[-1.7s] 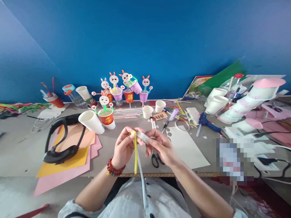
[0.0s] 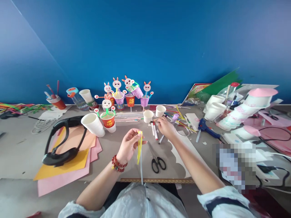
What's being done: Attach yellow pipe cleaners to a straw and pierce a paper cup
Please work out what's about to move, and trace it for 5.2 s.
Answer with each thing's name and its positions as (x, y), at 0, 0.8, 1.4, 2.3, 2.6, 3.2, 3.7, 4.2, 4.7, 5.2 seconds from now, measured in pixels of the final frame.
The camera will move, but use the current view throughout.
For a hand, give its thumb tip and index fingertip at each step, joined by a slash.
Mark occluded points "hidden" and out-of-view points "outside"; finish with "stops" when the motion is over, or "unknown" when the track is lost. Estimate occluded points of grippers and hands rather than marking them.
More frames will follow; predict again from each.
straw with yellow pipe cleaners: (140, 151) (144, 158) (145, 156) (143, 149) (141, 148) (141, 153) (143, 151) (133, 144) (149, 142) (149, 142)
left hand: (141, 134)/(140, 134) (142, 133)/(142, 134) (141, 133)/(142, 134) (142, 133)/(140, 134) (141, 132)/(139, 135) (148, 139)/(144, 127) (149, 140)/(149, 140) (138, 134)/(136, 133) (134, 136)/(133, 130) (136, 133)/(131, 124)
right hand: (159, 124)/(156, 123) (141, 144)/(145, 148) (139, 148)/(143, 147) (140, 146)/(141, 151) (139, 145)/(140, 152) (143, 133)/(148, 139) (147, 129)/(150, 135) (153, 123)/(150, 119) (160, 120)/(157, 117) (149, 121)/(148, 122)

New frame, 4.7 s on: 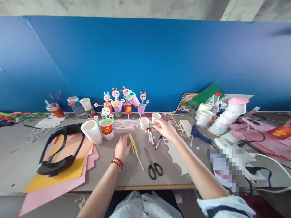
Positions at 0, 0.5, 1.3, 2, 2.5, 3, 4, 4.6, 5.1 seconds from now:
small white paper cup: (145, 124) (141, 126) (129, 142) (135, 139) (131, 138) (140, 145) (129, 134) stops
black-handled scissors: (152, 165) (152, 165) (156, 167) (146, 137) (143, 130) (154, 138) (146, 149) (146, 147) (143, 148)
left hand: (131, 142)/(130, 137) (133, 139)/(129, 130) (128, 138)/(133, 137) (132, 135)/(138, 134) (129, 138)/(135, 132) (136, 148)/(144, 139) (127, 133)/(135, 135) stops
right hand: (155, 126)/(153, 123) (145, 127)/(144, 128) (156, 161)/(157, 162) (141, 135)/(142, 137) (145, 140)/(145, 129) (148, 133)/(152, 127) (139, 145)/(138, 147) stops

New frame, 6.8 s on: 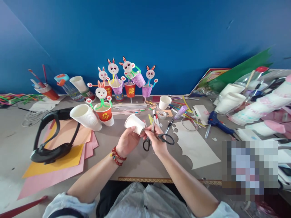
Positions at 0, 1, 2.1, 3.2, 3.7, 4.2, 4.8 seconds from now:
left hand: (136, 125)/(143, 123) (135, 124)/(141, 117) (136, 123)/(142, 123) (133, 122)/(143, 124) (134, 123)/(144, 123) (137, 125)/(143, 125) (137, 124)/(141, 124)
right hand: (146, 130)/(146, 132) (145, 131)/(145, 132) (143, 132)/(144, 138) (142, 131)/(141, 137) (144, 129)/(143, 136) (144, 131)/(143, 136) (144, 133)/(144, 138)

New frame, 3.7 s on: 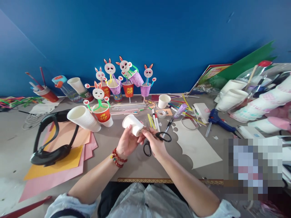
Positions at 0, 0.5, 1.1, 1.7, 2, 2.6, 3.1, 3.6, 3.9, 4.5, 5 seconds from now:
black-handled scissors: (154, 137) (153, 138) (151, 140) (152, 139) (151, 141) (150, 141) (150, 143) (150, 143) (155, 142) stops
left hand: (131, 124)/(142, 123) (134, 126)/(141, 126) (135, 125)/(139, 124) (134, 124)/(139, 124) (135, 125)/(138, 125) (132, 124)/(138, 125) (135, 126)/(139, 126) (133, 124)/(139, 126) (129, 121)/(138, 125) (133, 125)/(140, 126) (136, 128)/(139, 125)
right hand: (142, 130)/(141, 136) (142, 132)/(141, 137) (142, 134)/(142, 139) (143, 133)/(143, 138) (142, 134)/(143, 139) (141, 135)/(142, 142) (141, 135)/(142, 141) (141, 136)/(142, 141) (144, 134)/(145, 139) stops

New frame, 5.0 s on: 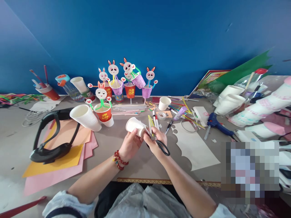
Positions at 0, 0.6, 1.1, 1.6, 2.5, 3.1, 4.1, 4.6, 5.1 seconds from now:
small white paper cup: (135, 127) (132, 125) (132, 126) (139, 133) (134, 130) stops
black-handled scissors: (156, 142) (168, 130) (179, 140) (185, 142) (169, 140) (167, 134) (159, 140) (162, 144) (163, 138)
left hand: (138, 128)/(141, 126) (129, 122)/(136, 122) (138, 134)/(133, 118) (142, 142)/(137, 125) (130, 124)/(140, 125) (133, 123)/(140, 120) (133, 122)/(139, 123) (141, 137)/(129, 116) (139, 135)/(133, 117)
right hand: (146, 133)/(147, 136) (159, 124)/(159, 124) (184, 139)/(181, 137) (184, 141)/(183, 134) (161, 130)/(162, 127) (158, 126)/(153, 127) (149, 133)/(145, 136) (151, 136)/(147, 139) (154, 129)/(150, 128)

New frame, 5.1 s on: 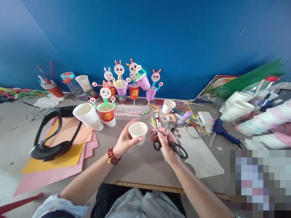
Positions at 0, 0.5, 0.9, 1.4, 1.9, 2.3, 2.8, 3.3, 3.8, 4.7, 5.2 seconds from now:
small white paper cup: (138, 133) (143, 139) (140, 138) (141, 138) (143, 141) (144, 141) (141, 137) (142, 138) (145, 134) (142, 136) (143, 136)
black-handled scissors: (168, 142) (168, 144) (168, 145) (166, 144) (166, 143) (167, 144) (171, 143) (165, 149) (162, 151) (154, 154) (160, 154)
left hand: (143, 138)/(137, 119) (149, 150)/(144, 127) (147, 147)/(141, 128) (147, 144)/(141, 129) (146, 143)/(146, 133) (146, 143)/(146, 134) (149, 143)/(141, 128) (148, 155)/(144, 127) (134, 130)/(134, 128) (132, 130)/(132, 130) (130, 128)/(134, 126)
right hand: (158, 133)/(153, 131) (154, 134)/(154, 136) (154, 135)/(155, 138) (152, 137)/(154, 142) (153, 136)/(155, 138) (154, 135)/(156, 138) (158, 135)/(157, 135) (145, 147)/(148, 133) (146, 143)/(151, 131) (145, 145)/(144, 134) (145, 144)/(149, 133)

